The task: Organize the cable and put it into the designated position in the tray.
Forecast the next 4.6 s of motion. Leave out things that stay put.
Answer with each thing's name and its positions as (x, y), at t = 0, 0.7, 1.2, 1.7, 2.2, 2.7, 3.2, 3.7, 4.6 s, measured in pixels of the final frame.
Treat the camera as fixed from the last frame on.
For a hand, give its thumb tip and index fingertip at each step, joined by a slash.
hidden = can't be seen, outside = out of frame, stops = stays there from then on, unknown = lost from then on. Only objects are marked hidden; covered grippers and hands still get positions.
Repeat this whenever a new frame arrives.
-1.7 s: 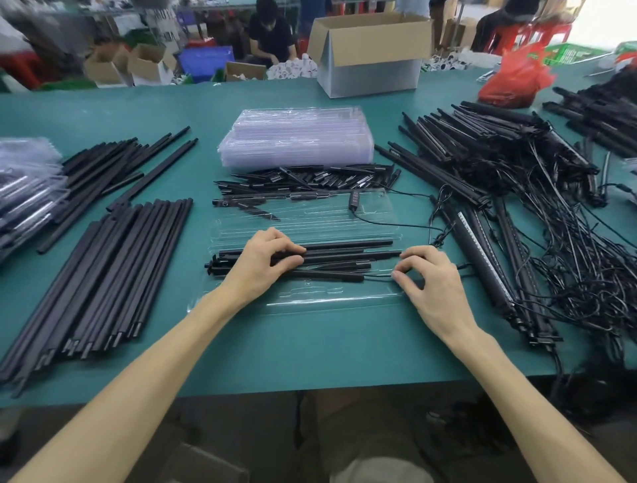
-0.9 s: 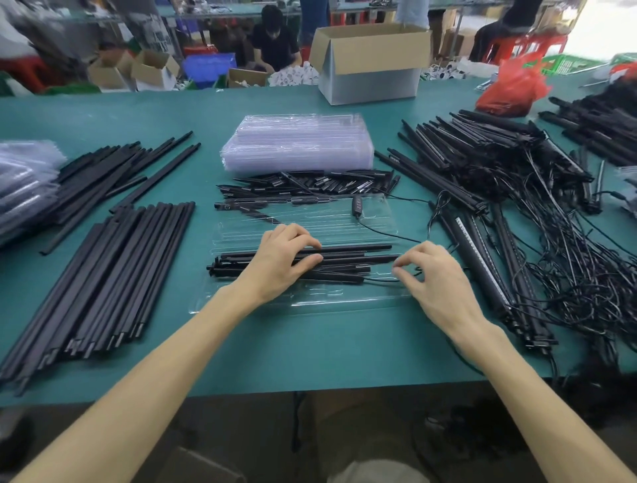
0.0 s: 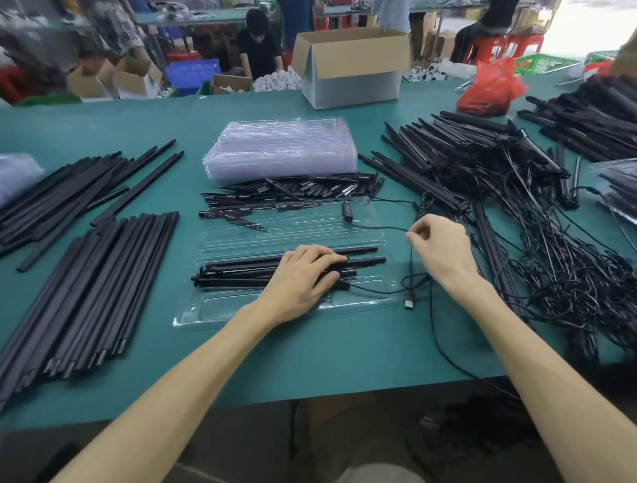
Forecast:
black USB cable with inline controller: (347, 212) (368, 241) (305, 224) (294, 224) (301, 247) (275, 243) (265, 259) (276, 279) (272, 278)
left hand: (336, 271)/(343, 256) (330, 265)/(338, 255) (283, 212)/(293, 230) (286, 230)/(303, 236) (293, 258)/(302, 249) (278, 252)/(287, 253) (272, 243)/(275, 255) (276, 258)/(271, 269) (270, 259)/(248, 271)
right hand: (412, 232)/(411, 236) (362, 228)/(366, 227) (319, 302)/(322, 300) (336, 287)/(336, 283) (382, 244)/(385, 232) (384, 244)/(388, 251) (369, 194)/(368, 192) (332, 218)/(326, 207) (342, 286)/(344, 278)

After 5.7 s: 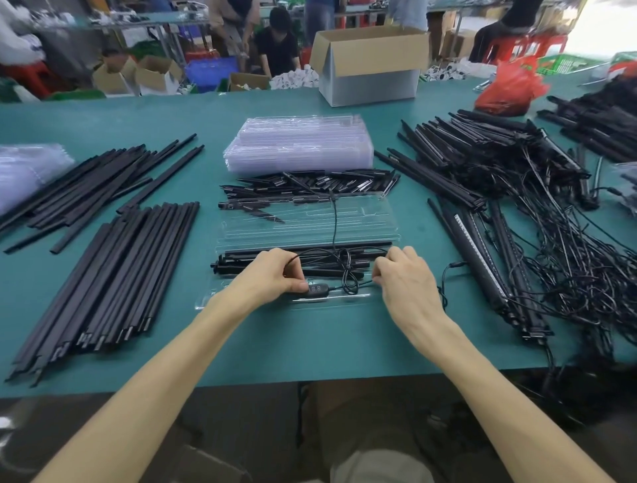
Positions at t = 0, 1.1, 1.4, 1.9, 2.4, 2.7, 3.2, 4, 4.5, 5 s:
left hand: (307, 289)/(298, 285) (324, 272)/(319, 249) (326, 238)/(329, 244) (216, 263)/(190, 235) (247, 238)/(247, 189) (315, 247)/(310, 225) (310, 255)/(308, 230) (315, 257)/(324, 239) (314, 259)/(336, 245) (353, 259)/(348, 245)
right hand: (390, 277)/(379, 276) (373, 263)/(372, 267) (374, 269)/(376, 274) (372, 269)/(374, 274) (373, 271)/(373, 275) (375, 270)/(372, 271) (408, 270)/(424, 256) (372, 246)/(378, 243) (381, 272)/(398, 269) (373, 276)/(392, 281)

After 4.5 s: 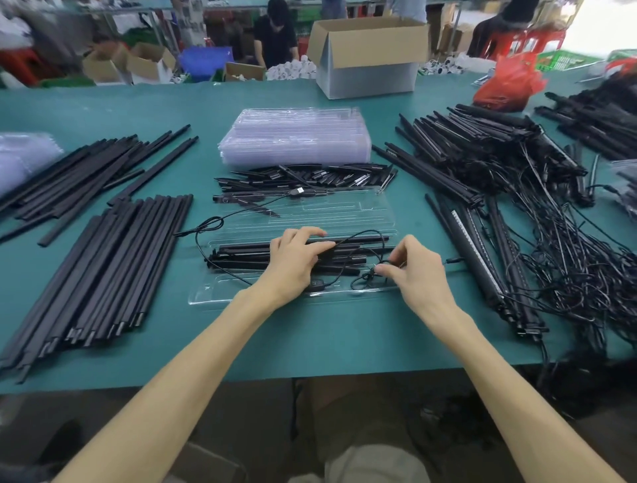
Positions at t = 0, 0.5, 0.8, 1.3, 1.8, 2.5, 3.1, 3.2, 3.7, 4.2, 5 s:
black USB cable with inline controller: (314, 286) (315, 286) (317, 286) (321, 284) stops
left hand: (309, 254)/(332, 240) (349, 254)/(344, 240) (350, 267)/(349, 243) (357, 277)/(353, 250) (356, 278)/(348, 248) (353, 272)/(355, 263) (353, 274)/(355, 258) (352, 275)/(354, 258) (356, 284)/(355, 260) (358, 282)/(354, 261) (350, 271)/(350, 260)
right hand: (377, 268)/(395, 265) (369, 272)/(389, 277) (371, 272)/(388, 279) (367, 274)/(373, 249) (367, 273)/(375, 252) (377, 271)/(386, 277) (380, 276)/(368, 261) (379, 276)/(370, 264) (375, 285)/(374, 275) (373, 284)/(373, 275) (374, 274)/(380, 279)

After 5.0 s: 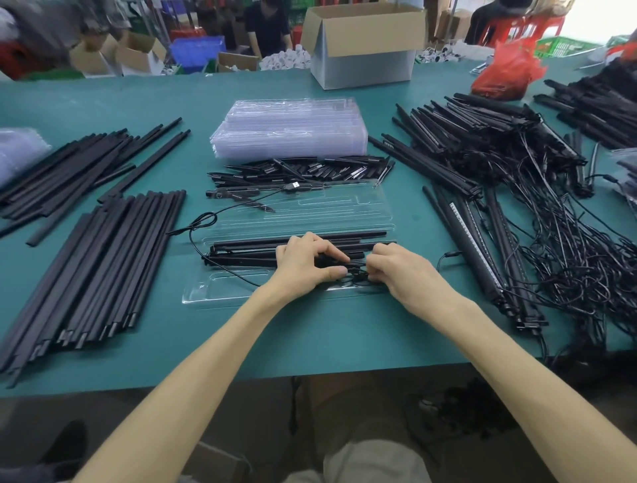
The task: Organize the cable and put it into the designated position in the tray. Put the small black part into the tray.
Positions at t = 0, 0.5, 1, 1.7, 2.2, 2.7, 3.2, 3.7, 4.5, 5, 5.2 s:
black USB cable with inline controller: (320, 284) (319, 282) (302, 283) (302, 284) (301, 283) (300, 284) (301, 286) (302, 285) (310, 283) (326, 283) (326, 283)
clear plastic clamshell tray: (298, 243) (298, 243) (298, 243) (298, 243) (300, 243) (295, 238) (293, 241) (296, 248) (307, 261) stops
left hand: (347, 266)/(347, 255) (352, 267)/(345, 256) (234, 214)/(245, 199) (139, 246)/(135, 221) (218, 220)/(204, 209) (196, 180)/(201, 179) (175, 149)/(192, 184) (276, 196)/(278, 212) (330, 279)/(335, 238) (339, 274)/(331, 237) (341, 273)/(332, 239)
right hand: (372, 269)/(378, 275) (352, 269)/(374, 276) (353, 268)/(370, 275) (352, 269)/(369, 278) (353, 268)/(369, 277) (353, 268)/(367, 276) (353, 267)/(367, 275) (353, 267)/(368, 274) (363, 269)/(368, 275) (373, 293)/(373, 270) (379, 293)/(375, 272)

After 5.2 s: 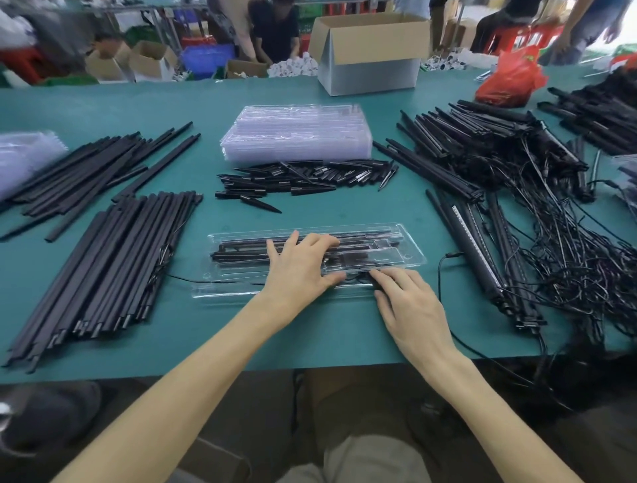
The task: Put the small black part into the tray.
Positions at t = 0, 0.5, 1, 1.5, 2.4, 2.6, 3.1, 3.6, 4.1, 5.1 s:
black USB cable with inline controller: (328, 279) (328, 279) (328, 279) (328, 279) (328, 279) (328, 279) (328, 279) (312, 279) stops
left hand: (345, 271)/(336, 238) (349, 272)/(341, 237) (359, 287)/(342, 236) (348, 285)/(331, 233) (293, 249)/(293, 223) (293, 249)/(293, 224) (293, 253)/(298, 243) (298, 297)/(308, 280) (311, 280)/(293, 242) (308, 282)/(295, 249)
right hand: (381, 291)/(378, 271) (395, 300)/(382, 282) (406, 289)/(395, 280) (359, 270)/(361, 246) (358, 269)/(357, 245) (351, 278)/(359, 246) (348, 282)/(357, 241) (346, 272)/(356, 240) (345, 271)/(355, 238) (345, 276)/(349, 240)

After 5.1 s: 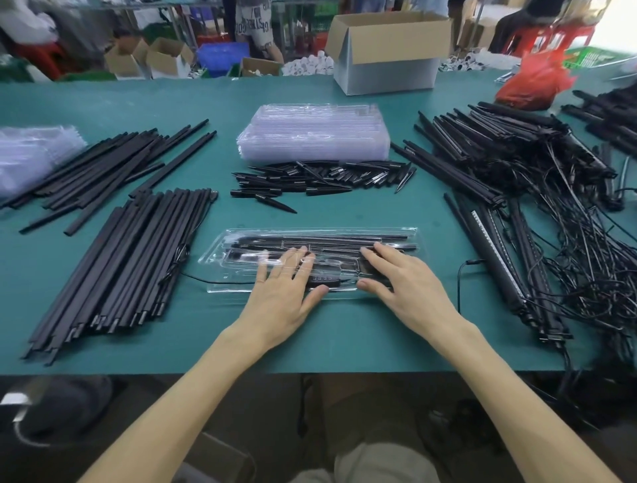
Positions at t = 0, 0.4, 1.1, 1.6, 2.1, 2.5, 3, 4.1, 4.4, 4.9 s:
left hand: (324, 285)/(311, 251) (317, 288)/(307, 249) (318, 275)/(308, 253) (315, 277)/(308, 249) (316, 280)/(309, 248) (315, 278)/(307, 242) (318, 275)/(307, 243) (323, 259)/(315, 243) (320, 262)/(316, 239) (320, 272)/(310, 240)
right hand: (361, 280)/(366, 243) (362, 281)/(367, 248) (368, 244)/(374, 240) (367, 245)/(371, 242) (364, 281)/(371, 252) (364, 279)/(371, 252) (372, 219)/(380, 228) (370, 198)/(392, 217) (369, 228)/(381, 236) (368, 277)/(369, 247)

